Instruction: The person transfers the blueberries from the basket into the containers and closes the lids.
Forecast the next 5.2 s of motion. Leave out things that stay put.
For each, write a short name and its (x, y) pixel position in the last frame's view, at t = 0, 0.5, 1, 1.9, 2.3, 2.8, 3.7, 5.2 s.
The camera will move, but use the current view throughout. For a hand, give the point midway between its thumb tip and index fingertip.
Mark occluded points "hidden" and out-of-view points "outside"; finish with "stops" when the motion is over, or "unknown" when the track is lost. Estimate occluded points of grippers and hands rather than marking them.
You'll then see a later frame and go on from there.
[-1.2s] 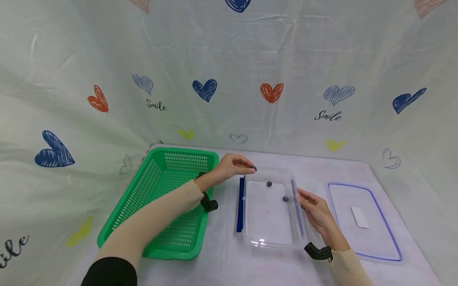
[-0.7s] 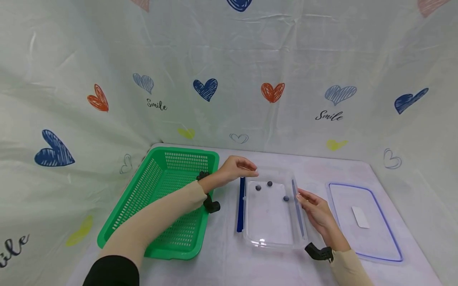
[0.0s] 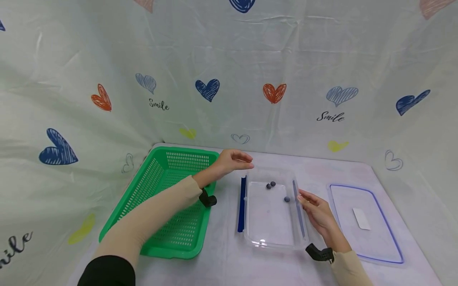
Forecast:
left hand: (251, 164) (240, 155) (226, 153) (199, 159) (195, 162) (197, 170) (197, 176) (196, 176)

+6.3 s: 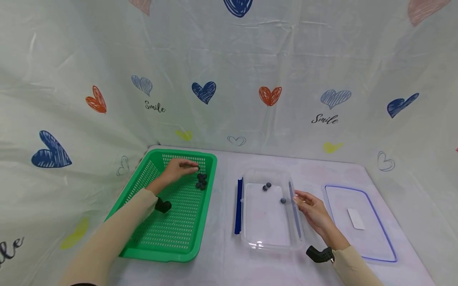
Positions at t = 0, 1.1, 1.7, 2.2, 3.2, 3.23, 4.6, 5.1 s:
blueberry: (198, 167) (214, 157) (230, 157) (239, 158) (255, 168) (255, 168) (247, 189) (247, 189)
left hand: (194, 169) (209, 157) (226, 157) (236, 158) (252, 168) (253, 168) (256, 174) (250, 165)

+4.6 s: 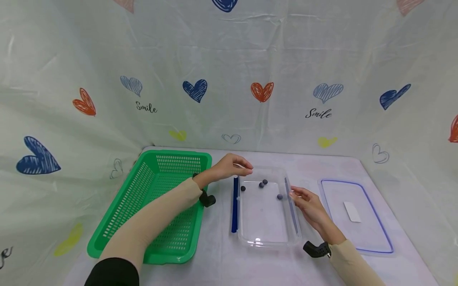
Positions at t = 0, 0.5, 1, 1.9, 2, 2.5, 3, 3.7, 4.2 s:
left hand: (250, 171) (244, 163) (230, 157) (201, 165) (199, 166) (193, 171) (191, 180) (193, 184) (192, 187)

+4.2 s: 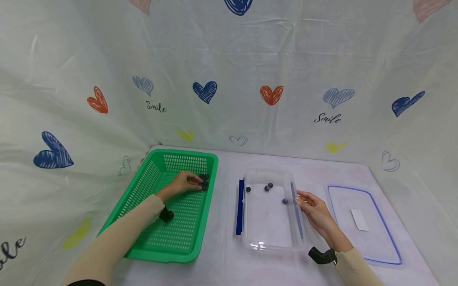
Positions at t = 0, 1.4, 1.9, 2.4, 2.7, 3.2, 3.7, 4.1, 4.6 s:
blueberry: (201, 186) (199, 184) (199, 176) (199, 166) (200, 162) (205, 159) (213, 156) (220, 156) (228, 157)
left hand: (198, 187) (195, 185) (195, 178) (194, 168) (195, 164) (200, 161) (208, 158) (216, 158) (224, 158)

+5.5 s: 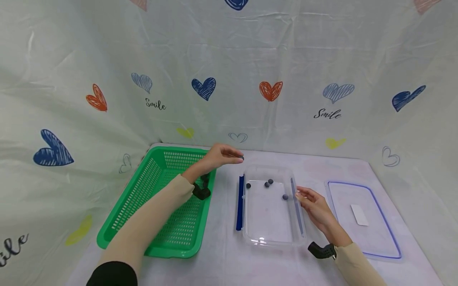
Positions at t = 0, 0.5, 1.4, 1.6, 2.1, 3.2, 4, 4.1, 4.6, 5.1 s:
blueberry: (243, 158) (252, 165) (257, 172) (258, 187) stops
left hand: (240, 159) (249, 167) (255, 173) (255, 174) (248, 168) (225, 156) (208, 162) (206, 164) (202, 172) (202, 178)

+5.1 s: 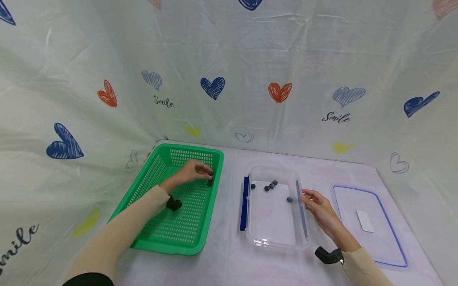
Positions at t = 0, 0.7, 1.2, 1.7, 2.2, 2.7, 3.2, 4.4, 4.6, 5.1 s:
blueberry: (210, 184) (210, 184) (210, 184) (210, 183) (210, 183) (209, 182) (208, 176) (218, 161) (223, 161) (237, 162)
left hand: (208, 177) (206, 182) (207, 183) (207, 184) (207, 184) (206, 184) (204, 178) (213, 163) (218, 162) (234, 163)

